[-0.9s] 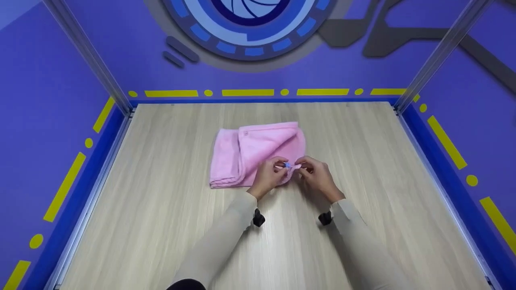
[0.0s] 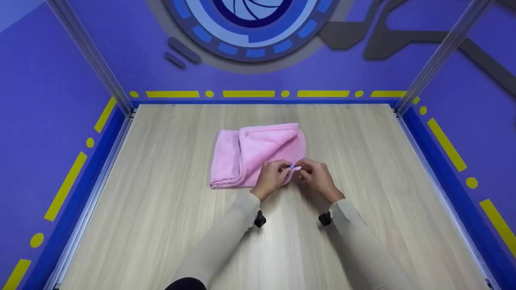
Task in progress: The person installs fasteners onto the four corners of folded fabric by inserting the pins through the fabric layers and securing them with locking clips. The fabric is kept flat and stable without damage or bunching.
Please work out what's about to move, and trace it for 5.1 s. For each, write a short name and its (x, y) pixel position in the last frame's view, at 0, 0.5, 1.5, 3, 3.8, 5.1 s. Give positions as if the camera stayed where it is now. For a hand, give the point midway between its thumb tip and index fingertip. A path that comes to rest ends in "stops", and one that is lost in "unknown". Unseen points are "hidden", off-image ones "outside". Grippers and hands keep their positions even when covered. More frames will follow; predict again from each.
blue pin fastener: (292, 168) (300, 174) (299, 180) stops
left hand: (295, 169) (282, 164) (261, 159) (204, 143) (214, 137) (246, 141)
right hand: (299, 172) (306, 178) (312, 176) (325, 142) (327, 143) unknown

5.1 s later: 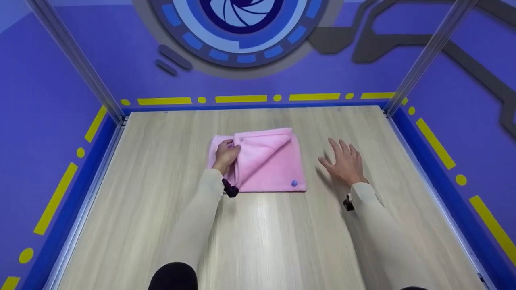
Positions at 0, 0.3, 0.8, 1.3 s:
left hand: (240, 146) (243, 145) (257, 139) (289, 164)

